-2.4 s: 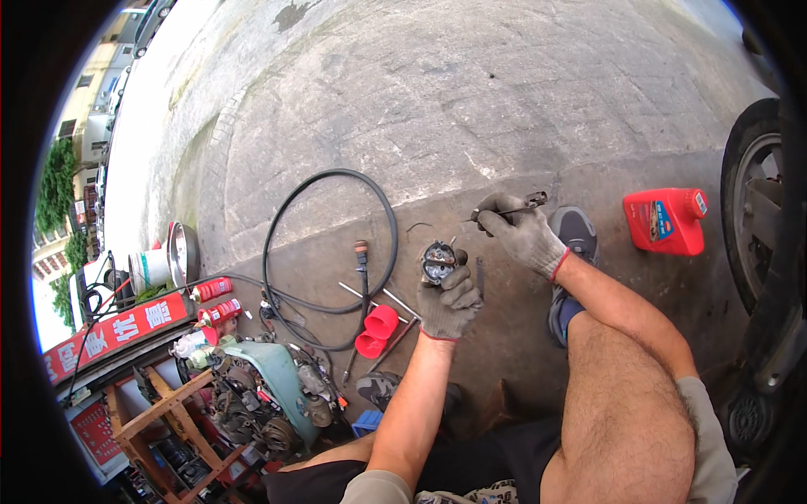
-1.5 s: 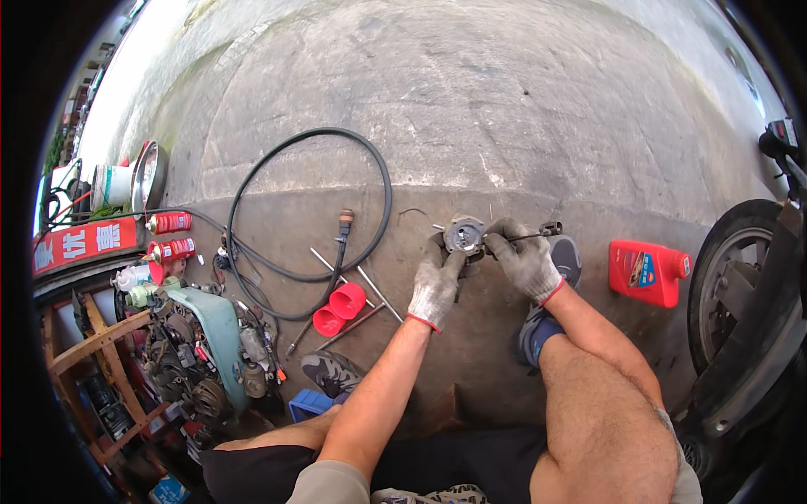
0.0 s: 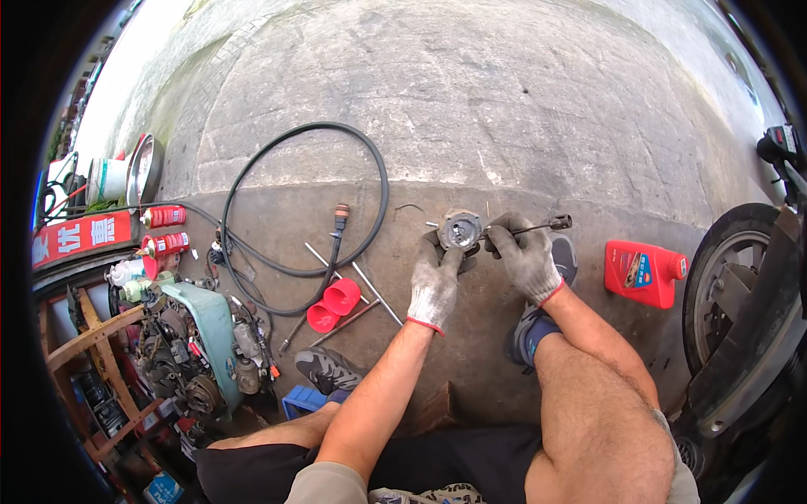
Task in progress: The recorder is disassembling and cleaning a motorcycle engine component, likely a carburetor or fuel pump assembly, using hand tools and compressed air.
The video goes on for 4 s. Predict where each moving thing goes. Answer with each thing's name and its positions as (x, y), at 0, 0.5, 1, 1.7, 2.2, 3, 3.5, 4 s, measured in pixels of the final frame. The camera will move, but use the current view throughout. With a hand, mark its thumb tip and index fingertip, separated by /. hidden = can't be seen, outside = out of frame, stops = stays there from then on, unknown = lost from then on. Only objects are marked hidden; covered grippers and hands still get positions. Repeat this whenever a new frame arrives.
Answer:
thin metal tool with dark socket end: (532, 228) (529, 235) (530, 233) (533, 235) (539, 243) (536, 244) (538, 238) (535, 235)
left hand: (458, 244)/(451, 233) (464, 244)/(457, 234) (464, 246)/(456, 236) (462, 244)/(452, 232) (470, 246)/(457, 240) (463, 242)/(460, 231) (473, 248)/(461, 239) (474, 251)/(460, 242)

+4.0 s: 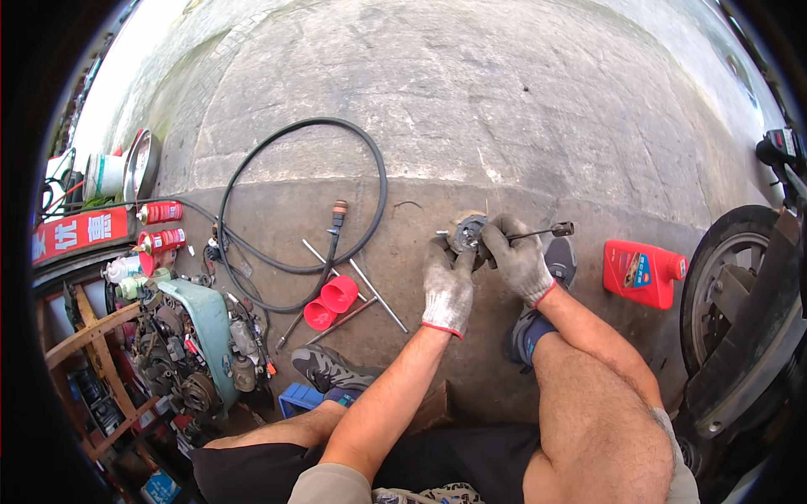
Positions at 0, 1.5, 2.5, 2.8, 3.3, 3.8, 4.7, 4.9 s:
thin metal tool with dark socket end: (535, 233) (526, 236) (521, 245) (520, 244) (517, 244) (517, 243) (530, 235) (525, 235)
right hand: (486, 230)/(484, 239) (478, 237)/(478, 237) (477, 242)/(477, 240) (477, 242)/(477, 239) (473, 245)/(473, 245) (474, 241)/(473, 241) (489, 229)/(487, 231) (484, 231)/(483, 231)

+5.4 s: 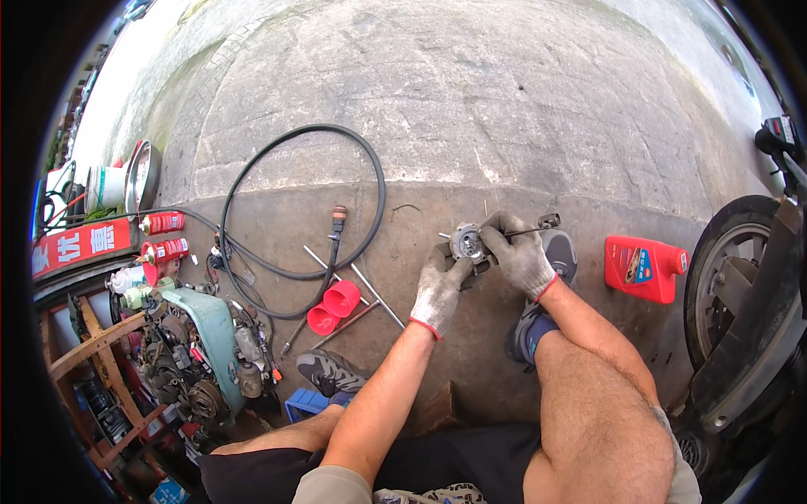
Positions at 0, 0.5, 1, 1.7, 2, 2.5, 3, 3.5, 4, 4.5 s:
thin metal tool with dark socket end: (525, 231) (525, 227) (521, 230) (520, 229) (521, 229) (525, 226) (525, 228) (528, 229) (522, 247) (524, 243)

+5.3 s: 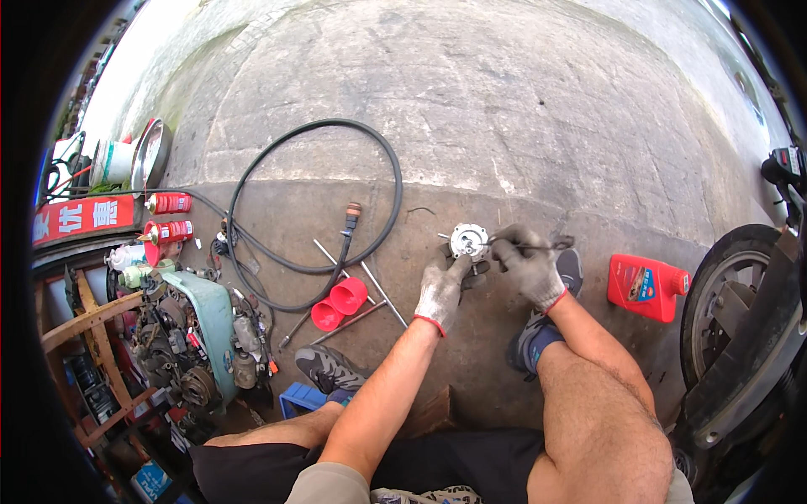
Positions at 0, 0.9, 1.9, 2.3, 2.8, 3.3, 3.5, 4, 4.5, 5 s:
round metal carburetor body: (469, 242) (441, 249) stops
thin metal tool with dark socket end: (537, 247) (487, 233) hidden hidden hidden hidden hidden hidden hidden hidden
left hand: (466, 255)/(463, 245) (414, 253)/(410, 237) (259, 389)/(260, 363) (273, 376)/(283, 355) (277, 318)/(284, 309) unknown
right hand: (491, 247)/(488, 246) (502, 250)/(510, 250) (347, 150)/(359, 138) (361, 194)/(369, 185) (270, 218)/(282, 210) (167, 361)/(198, 332) (83, 344)/(96, 325) unknown

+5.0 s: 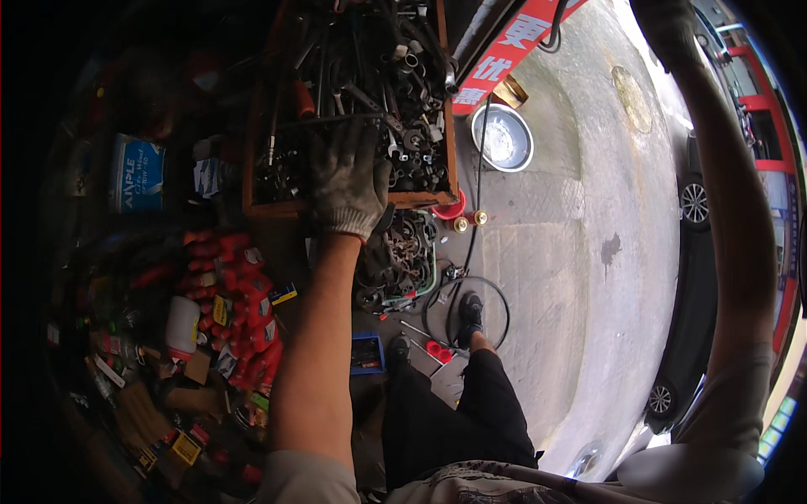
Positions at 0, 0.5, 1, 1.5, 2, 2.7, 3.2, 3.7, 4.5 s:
black air hose with coupler: (425, 309) (425, 309) (425, 309) (425, 309) (425, 309) (425, 309) (479, 272) (483, 302) (485, 336)
silver air blow gun: hidden hidden hidden hidden hidden (455, 389) (478, 389) (489, 383) (474, 395)
left hand: (387, 161)/(376, 125) (377, 152)/(371, 117) (367, 252)/(359, 237) (317, 127)/(317, 104) (279, 120)/(264, 119) (447, 390)/(443, 382) (466, 342)/(466, 330) (476, 361)/(471, 351) (460, 395)/(459, 384)
right hand: outside (487, 405)/(487, 403) (462, 442)/(459, 440) (431, 458)/(427, 459) (436, 453)/(430, 451) (461, 393)/(464, 386) (484, 384)/(487, 382) (495, 384)/(496, 379) (486, 394)/(487, 388)

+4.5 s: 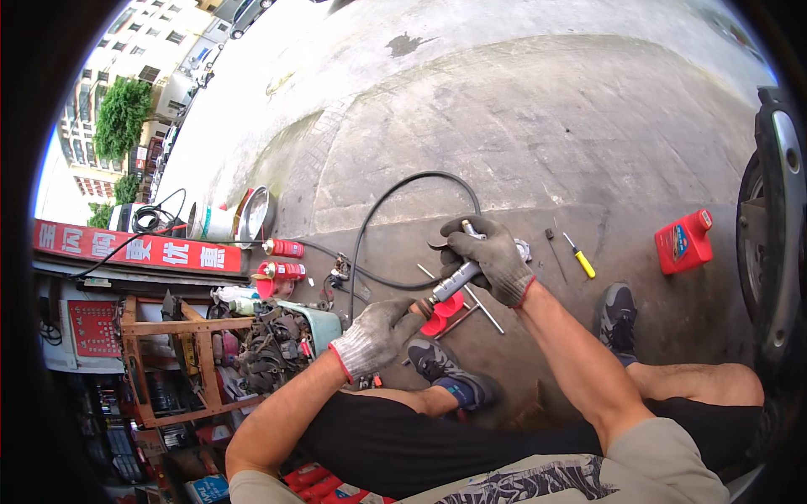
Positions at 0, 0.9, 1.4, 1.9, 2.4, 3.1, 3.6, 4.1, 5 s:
round metal carburetor body: (516, 255) (516, 255) (516, 255) (516, 255) (516, 255) (516, 216) (520, 211) stops
black air hose with coupler: (359, 239) (355, 246) (365, 249) (369, 251) (406, 218) (411, 196) stops
silver air blow gun: (463, 268) (509, 187) (573, 274) (574, 268) (572, 258) (568, 244) (544, 232) (544, 225) (542, 222)
pair of red plastic funnels: (441, 312) (441, 312) (451, 300) (394, 307) stops
left hand: (424, 316)/(417, 307) (397, 293)/(405, 274) (450, 305)/(438, 302) (386, 301)/(383, 296) (455, 267)/(457, 249) (521, 230)/(513, 200) (524, 222)/(517, 199) stops
right hand: (451, 238)/(447, 233) (505, 190)/(493, 197) (577, 267)/(567, 268) (579, 260)/(566, 246) (566, 261)/(559, 253) (557, 245)/(555, 239) (533, 234)/(541, 236) (533, 229)/(542, 232) (534, 225)/(549, 225)

